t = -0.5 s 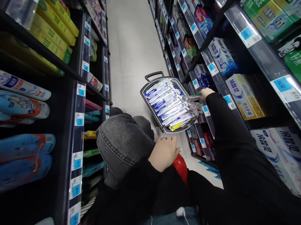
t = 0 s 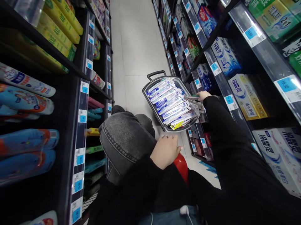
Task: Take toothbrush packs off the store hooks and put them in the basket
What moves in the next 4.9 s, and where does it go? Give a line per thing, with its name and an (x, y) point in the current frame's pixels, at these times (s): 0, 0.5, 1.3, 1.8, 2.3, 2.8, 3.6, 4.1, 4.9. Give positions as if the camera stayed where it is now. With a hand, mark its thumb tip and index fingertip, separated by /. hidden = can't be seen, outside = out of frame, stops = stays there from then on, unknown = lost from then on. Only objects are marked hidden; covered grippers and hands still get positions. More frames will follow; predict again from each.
pink and green toothbrush pack: (192, 97) (193, 98) (194, 99) (194, 101) (194, 102) (192, 102) (192, 103) (193, 105) (194, 106)

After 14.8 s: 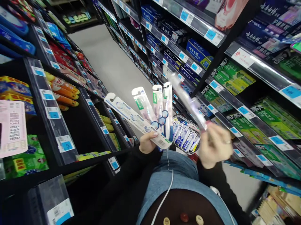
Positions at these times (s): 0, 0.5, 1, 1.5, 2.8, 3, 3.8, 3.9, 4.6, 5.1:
bunch of white and blue toothbrush packs: (160, 123) (183, 130) (191, 136) (197, 136) (209, 136) (205, 134) (206, 137) (208, 138) (205, 137) (201, 136)
right hand: (206, 129)/(210, 121) (194, 143)/(201, 130) (199, 145)/(200, 135) (196, 143)/(203, 135) (216, 146)/(217, 134) (206, 144)/(211, 129) (209, 148)/(208, 140) (217, 149)/(211, 141) (214, 151)/(209, 142) (203, 148)/(202, 137)

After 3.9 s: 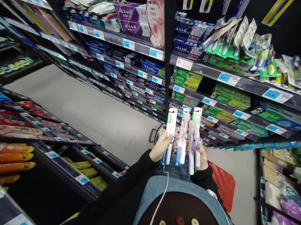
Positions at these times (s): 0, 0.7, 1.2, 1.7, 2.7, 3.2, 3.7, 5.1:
bunch of white and blue toothbrush packs: (184, 139) (181, 139) (177, 139) (187, 139) (191, 149) (188, 153) (183, 145) (167, 144)
left hand: (174, 135)/(177, 129) (171, 135)/(173, 128) (175, 143)/(172, 128) (173, 140)/(169, 132) (168, 139)/(167, 138) (171, 141)/(167, 138) (174, 141)/(176, 143) (170, 144)/(169, 143)
right hand: (194, 145)/(189, 139) (191, 149)/(186, 142) (181, 151)/(179, 141) (185, 143)/(183, 138) (190, 148)/(190, 151) (188, 153)/(189, 155) (180, 147)/(182, 147) (178, 141)/(177, 143)

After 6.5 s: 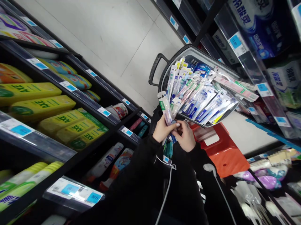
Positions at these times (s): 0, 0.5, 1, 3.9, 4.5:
bunch of white and blue toothbrush packs: (168, 116) (175, 120) (178, 86) hidden hidden
left hand: (178, 125)/(173, 117) (181, 125)/(178, 113) (178, 91)/(178, 84) unknown
right hand: (173, 131)/(174, 123) (187, 128)/(191, 121) unknown

